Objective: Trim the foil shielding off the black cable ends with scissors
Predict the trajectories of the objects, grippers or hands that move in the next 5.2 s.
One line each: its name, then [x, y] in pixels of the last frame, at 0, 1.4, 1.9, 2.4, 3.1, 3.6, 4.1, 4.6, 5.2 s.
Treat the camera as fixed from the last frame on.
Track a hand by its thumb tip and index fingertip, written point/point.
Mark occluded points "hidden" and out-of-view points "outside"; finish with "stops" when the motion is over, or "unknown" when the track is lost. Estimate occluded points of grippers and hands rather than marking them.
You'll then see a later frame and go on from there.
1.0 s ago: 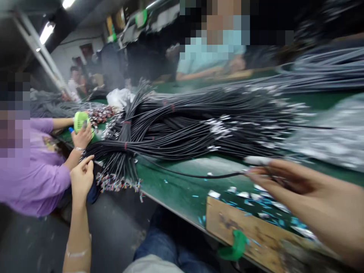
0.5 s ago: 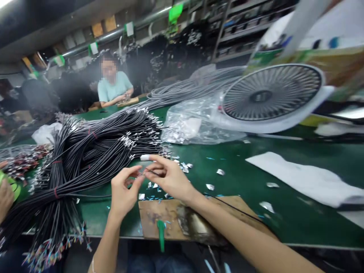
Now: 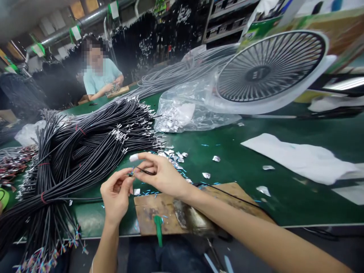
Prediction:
small dark scissors: [148, 171] [152, 175] [152, 177] [156, 184] [155, 177] [158, 164] [160, 158] [152, 170] [151, 170]
black cable: [80, 199] [76, 211] [80, 210] [65, 219] [73, 227] [76, 225] stops
black cable: hidden hidden hidden hidden hidden [77, 193] [83, 199] stops
right hand: [134, 172]/[130, 160] [137, 178]/[134, 171] [137, 179]/[133, 173] [135, 189]/[138, 178] [134, 179]/[138, 186] [142, 164]/[147, 180] [146, 155]/[140, 153] [141, 171]/[137, 173] [140, 170]/[134, 168]

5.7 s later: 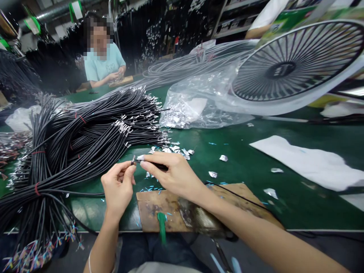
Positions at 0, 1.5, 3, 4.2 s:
small dark scissors: [159, 166] [165, 157] [162, 158] [156, 166]
left hand: [134, 165]/[135, 163] [142, 173]/[145, 178] [138, 169]/[141, 166] [138, 168]/[136, 169]
right hand: [141, 162]/[135, 161] [146, 155]/[145, 162] [149, 158]/[144, 159] [146, 167]/[142, 172]

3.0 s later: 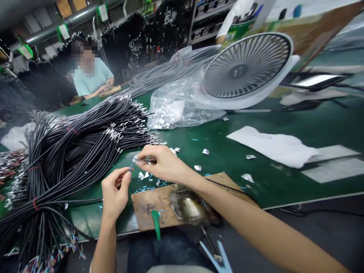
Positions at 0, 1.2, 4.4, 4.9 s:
small dark scissors: [150, 160] [144, 168] hidden [146, 169]
black cable: [78, 202] [77, 204] [85, 209] [77, 208]
left hand: [129, 173]/[132, 170] [129, 172]/[128, 173] [131, 177]/[137, 180] [130, 175]/[132, 179]
right hand: [139, 162]/[134, 163] [136, 170]/[133, 175] unknown

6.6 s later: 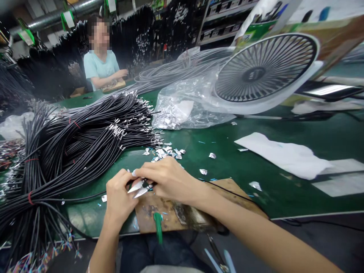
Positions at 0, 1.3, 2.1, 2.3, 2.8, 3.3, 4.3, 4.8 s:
small dark scissors: [142, 187] [153, 173] [154, 171] [154, 172] [152, 170] [149, 160] [146, 154] [145, 162]
black cable: [76, 200] [69, 200] [70, 202] [71, 202] [72, 201] [83, 197] [77, 199] [76, 198]
left hand: [136, 180]/[138, 186] [120, 173]/[123, 175] [122, 172]/[125, 173] [121, 172]/[127, 175] [120, 170]/[126, 182] [129, 174]/[132, 175] [127, 171]/[133, 183] [132, 172]/[135, 180]
right hand: [149, 176]/[136, 178] [133, 170]/[125, 175] [136, 166]/[130, 172] [135, 166]/[129, 170] [136, 164]/[133, 174] [133, 167]/[139, 168] [136, 161]/[142, 168] [143, 163]/[145, 166]

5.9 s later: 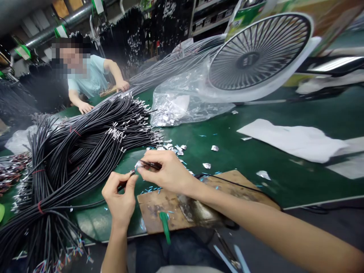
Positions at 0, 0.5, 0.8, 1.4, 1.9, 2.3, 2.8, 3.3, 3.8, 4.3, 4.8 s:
small dark scissors: [151, 165] [150, 165] [148, 167] [146, 163] [147, 157] [149, 158] [149, 166] [152, 171] stops
black cable: [81, 206] [81, 209] [81, 209] [84, 208] [79, 206] [79, 203] [74, 205] [74, 203] [75, 201] [75, 201] [78, 210]
left hand: [133, 175]/[133, 179] [135, 173]/[136, 175] [138, 176]/[135, 183] [141, 178]/[134, 179] [137, 173]/[137, 175] [132, 172]/[132, 174] [121, 176]/[121, 177] [122, 177]/[123, 178] [124, 177]/[125, 176] [124, 176]/[125, 176] [122, 176]/[129, 179]
right hand: [140, 167]/[139, 174] [141, 168]/[139, 172] [140, 172]/[140, 176] [140, 170]/[144, 176] [138, 165]/[147, 171] [137, 163]/[146, 175] [135, 165]/[129, 165] [135, 169]/[131, 177] [136, 169]/[131, 174] stops

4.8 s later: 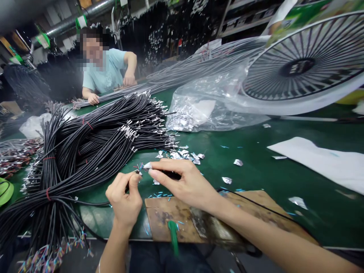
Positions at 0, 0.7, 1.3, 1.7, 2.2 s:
small dark scissors: [169, 175] [162, 173] [161, 176] [162, 170] [163, 169]
left hand: [133, 175]/[141, 180] [146, 178]/[149, 180] [145, 177]/[148, 180] [147, 180]/[149, 186] [149, 181]/[148, 188]
right hand: [150, 169]/[143, 172] [142, 174]/[156, 180] [142, 175]/[154, 178] [143, 178]/[155, 181] [143, 179]/[154, 179]

